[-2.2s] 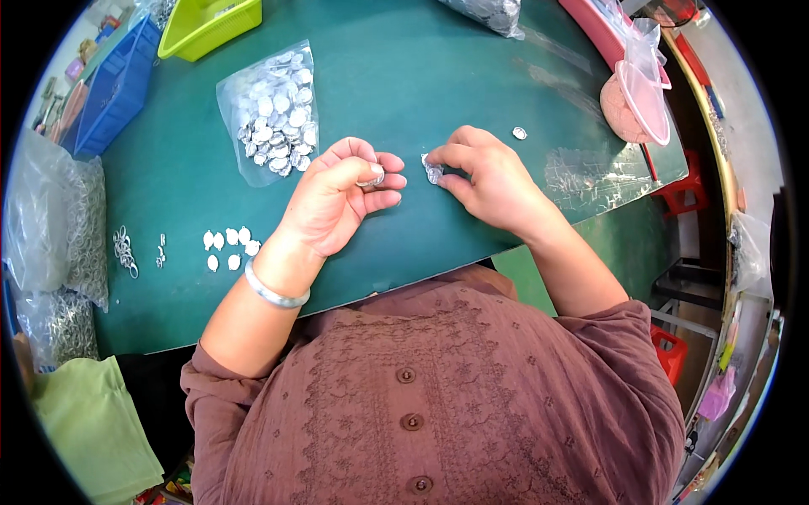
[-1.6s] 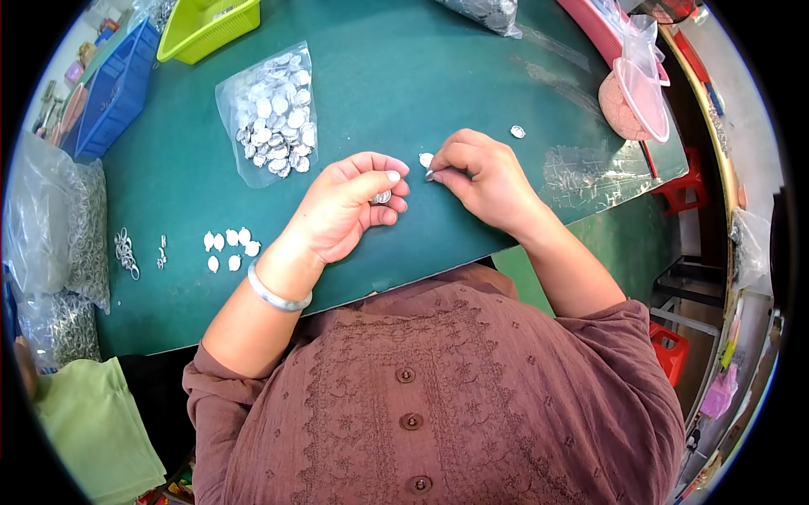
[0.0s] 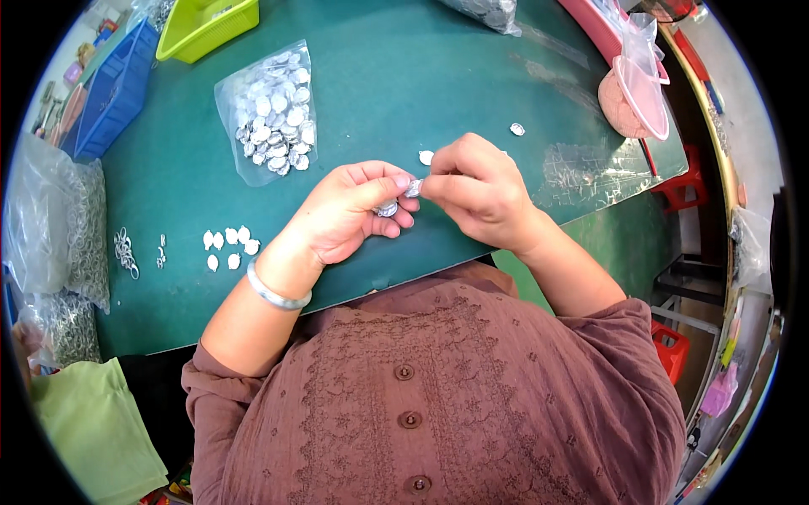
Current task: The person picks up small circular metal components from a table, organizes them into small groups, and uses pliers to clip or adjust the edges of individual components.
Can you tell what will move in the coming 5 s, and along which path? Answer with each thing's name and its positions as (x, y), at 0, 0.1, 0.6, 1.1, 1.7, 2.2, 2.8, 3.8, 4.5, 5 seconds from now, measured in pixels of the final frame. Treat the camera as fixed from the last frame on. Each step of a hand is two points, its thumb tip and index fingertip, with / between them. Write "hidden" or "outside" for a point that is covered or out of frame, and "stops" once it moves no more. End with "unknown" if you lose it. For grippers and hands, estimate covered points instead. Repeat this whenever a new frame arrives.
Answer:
clear plastic bag of metal discs: (269, 115) (269, 115) (269, 115) (269, 115) (269, 115) (269, 115) (267, 98) (256, 92) stops
handful of silver metal discs: (386, 207) (378, 202) (375, 187) (381, 199) (387, 191) (375, 198) hidden hidden hidden hidden
small silver metal disc: (426, 157) (426, 157) (426, 157) (410, 166) (410, 175) hidden hidden hidden hidden hidden
small silver metal disc: hidden hidden hidden hidden hidden (502, 158) (502, 158) (502, 158) (515, 153) (535, 143)
left hand: (400, 172)/(412, 180) (399, 174)/(404, 177) (382, 167)/(391, 162) (396, 166)/(404, 172) (390, 168)/(405, 164) (360, 154)/(381, 158) (257, 110)/(263, 87) (346, 186)/(353, 163) (469, 208)/(472, 185) (479, 209)/(479, 187)
right hand: (436, 186)/(437, 181) (436, 185)/(436, 181) (438, 162)/(436, 151) (430, 169)/(427, 168) (421, 170)/(422, 163) (374, 153)/(372, 144) (313, 124)/(311, 121) (531, 143)/(526, 134) (517, 156)/(519, 149) (536, 139)/(529, 136)

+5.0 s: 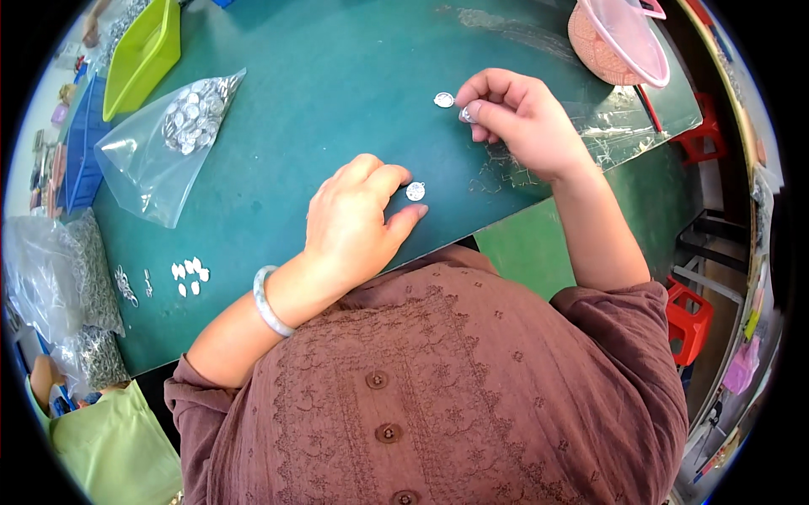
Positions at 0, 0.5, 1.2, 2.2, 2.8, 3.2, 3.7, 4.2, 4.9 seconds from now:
small silver metal disc: (444, 100) (444, 100) (409, 139) (343, 183) (344, 191) (361, 206) (361, 206) hidden hidden
small silver metal disc: (466, 115) (481, 97) (432, 119) hidden hidden (381, 166) stops
small silver metal disc: (416, 191) (404, 184) (345, 195) (280, 237) (281, 248) (278, 259) (283, 254) (277, 249) (270, 252)
left hand: (409, 206)/(403, 182) (403, 193)/(396, 183) (348, 191)/(351, 181) (279, 229)/(283, 219) (282, 238)/(285, 230) (277, 248)/(281, 243) (279, 246)/(283, 236) (267, 242)/(275, 227) (258, 252)/(268, 225)
right hand: (473, 108)/(465, 105) (473, 105)/(465, 99) (421, 132)/(423, 124) (369, 170)/(358, 163) (360, 185)/(349, 180) (414, 186)/(397, 187) (394, 200)/(391, 192) (295, 242)/(300, 240) (285, 242)/(288, 245)

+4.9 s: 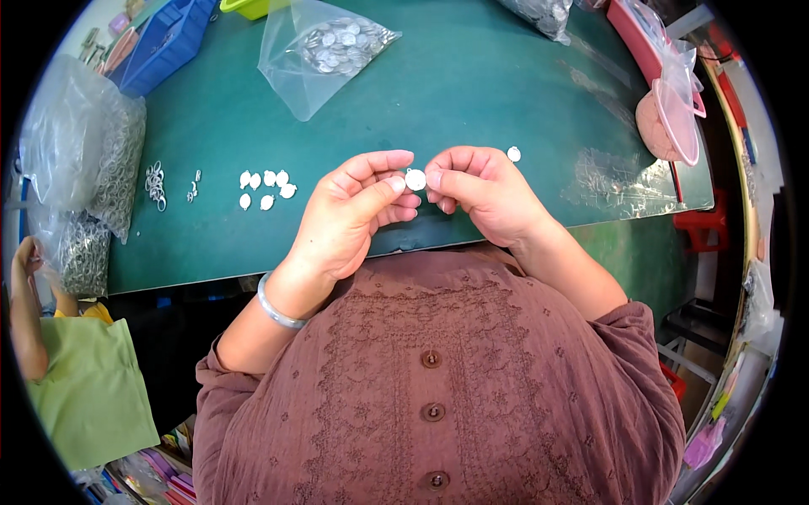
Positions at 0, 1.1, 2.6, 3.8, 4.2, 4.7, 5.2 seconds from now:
left hand: (398, 176)/(408, 160) (395, 175)/(403, 172) (407, 190)/(410, 188) (407, 188)/(400, 176) (405, 186)/(406, 179) unknown

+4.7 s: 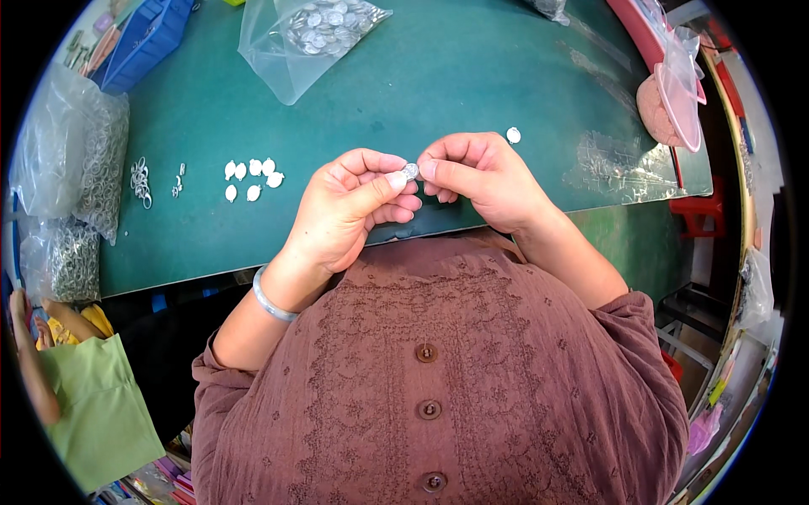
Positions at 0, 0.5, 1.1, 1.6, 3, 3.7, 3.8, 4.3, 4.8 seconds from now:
small silver metal disc: (410, 170) (407, 168) (407, 171) (408, 168) (434, 4) hidden hidden hidden hidden
right hand: (424, 164)/(418, 175) (425, 170)/(416, 171) (425, 171)/(416, 174) (422, 165)/(414, 170) (440, 1)/(442, 8) outside outside (492, 118)/(487, 102) (503, 156)/(502, 129)

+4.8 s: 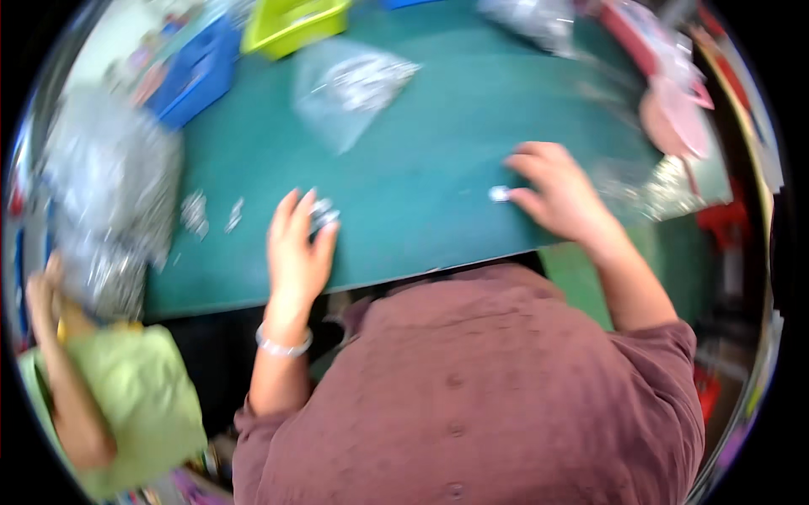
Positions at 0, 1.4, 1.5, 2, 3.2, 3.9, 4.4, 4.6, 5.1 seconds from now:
small silver metal disc: hidden (295, 246) (293, 247) (286, 249) (288, 239) (431, 167) stops
small silver metal disc: (280, 216) (280, 216) (280, 216) (280, 216) (280, 216) (280, 216) (289, 242) (283, 246) (276, 248)
small silver metal disc: (290, 218) (290, 218) (290, 218) (290, 218) (290, 218) (290, 218) (291, 237) (284, 241) (286, 245)
left hand: (326, 229)/(306, 197) (302, 253)/(291, 240) (295, 256)/(284, 243) (289, 255)/(283, 253) (289, 242)/(281, 223) (291, 254)/(290, 233) (299, 246)/(291, 236) (290, 250)/(282, 241) (294, 263)/(290, 245)
right hand: (519, 191)/(516, 166) (334, 246)/(326, 237) (324, 225)/(317, 217) (317, 207)/(313, 202) (295, 230)/(299, 232) (433, 160)/(437, 154) (318, 217)/(313, 208) (315, 221)/(309, 215) (327, 202)/(321, 195)

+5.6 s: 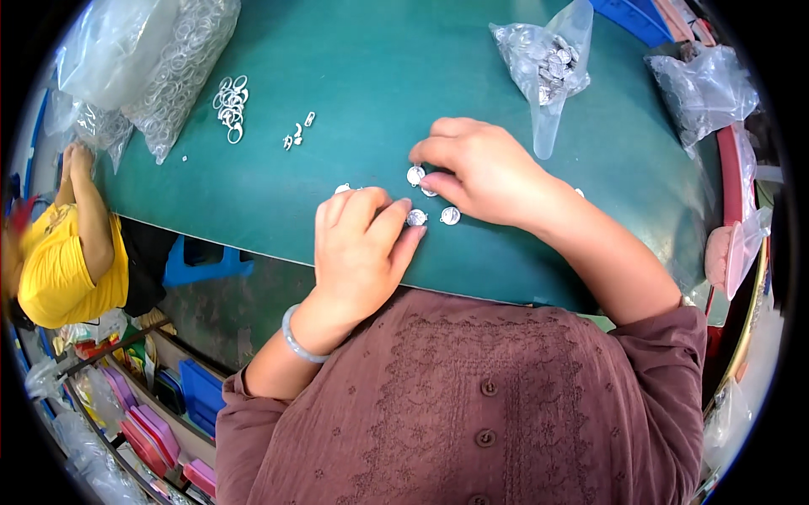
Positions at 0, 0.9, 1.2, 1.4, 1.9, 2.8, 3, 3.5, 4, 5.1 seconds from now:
small silver metal disc: (372, 198) (355, 194) (355, 194) (355, 194) (355, 194) (355, 194) (355, 194) hidden hidden hidden
small silver metal disc: (416, 174) (380, 188) (380, 188) (380, 188) (373, 187) (204, 203) (179, 208) hidden hidden hidden
small silver metal disc: (430, 189) (395, 214) (391, 220) (388, 220) (365, 221) (204, 226) (179, 228) hidden hidden hidden
small silver metal disc: (450, 216) (451, 216) (452, 216) (451, 214) (384, 226) (384, 226) (384, 226) hidden hidden hidden
small silver metal disc: (416, 217) (359, 216) (359, 216) (360, 218) (349, 214) (194, 225) (170, 228) hidden hidden hidden
left hand: (404, 228)/(404, 206) (348, 240)/(344, 229) (360, 255)/(360, 235) (379, 254)/(384, 227) (364, 264)/(356, 223) (259, 341)/(242, 325) (295, 326)/(278, 308) (326, 304)/(317, 285) (459, 256)/(479, 235) (573, 267)/(581, 249)
right hand: (430, 177)/(432, 166) (414, 211)/(407, 200) (466, 213)/(465, 197) (465, 219)/(465, 205) (406, 242)/(378, 197) (205, 223)/(179, 191) (255, 225)/(217, 196) (402, 293)/(371, 261) (648, 255)/(648, 254) (733, 351)/(734, 350)

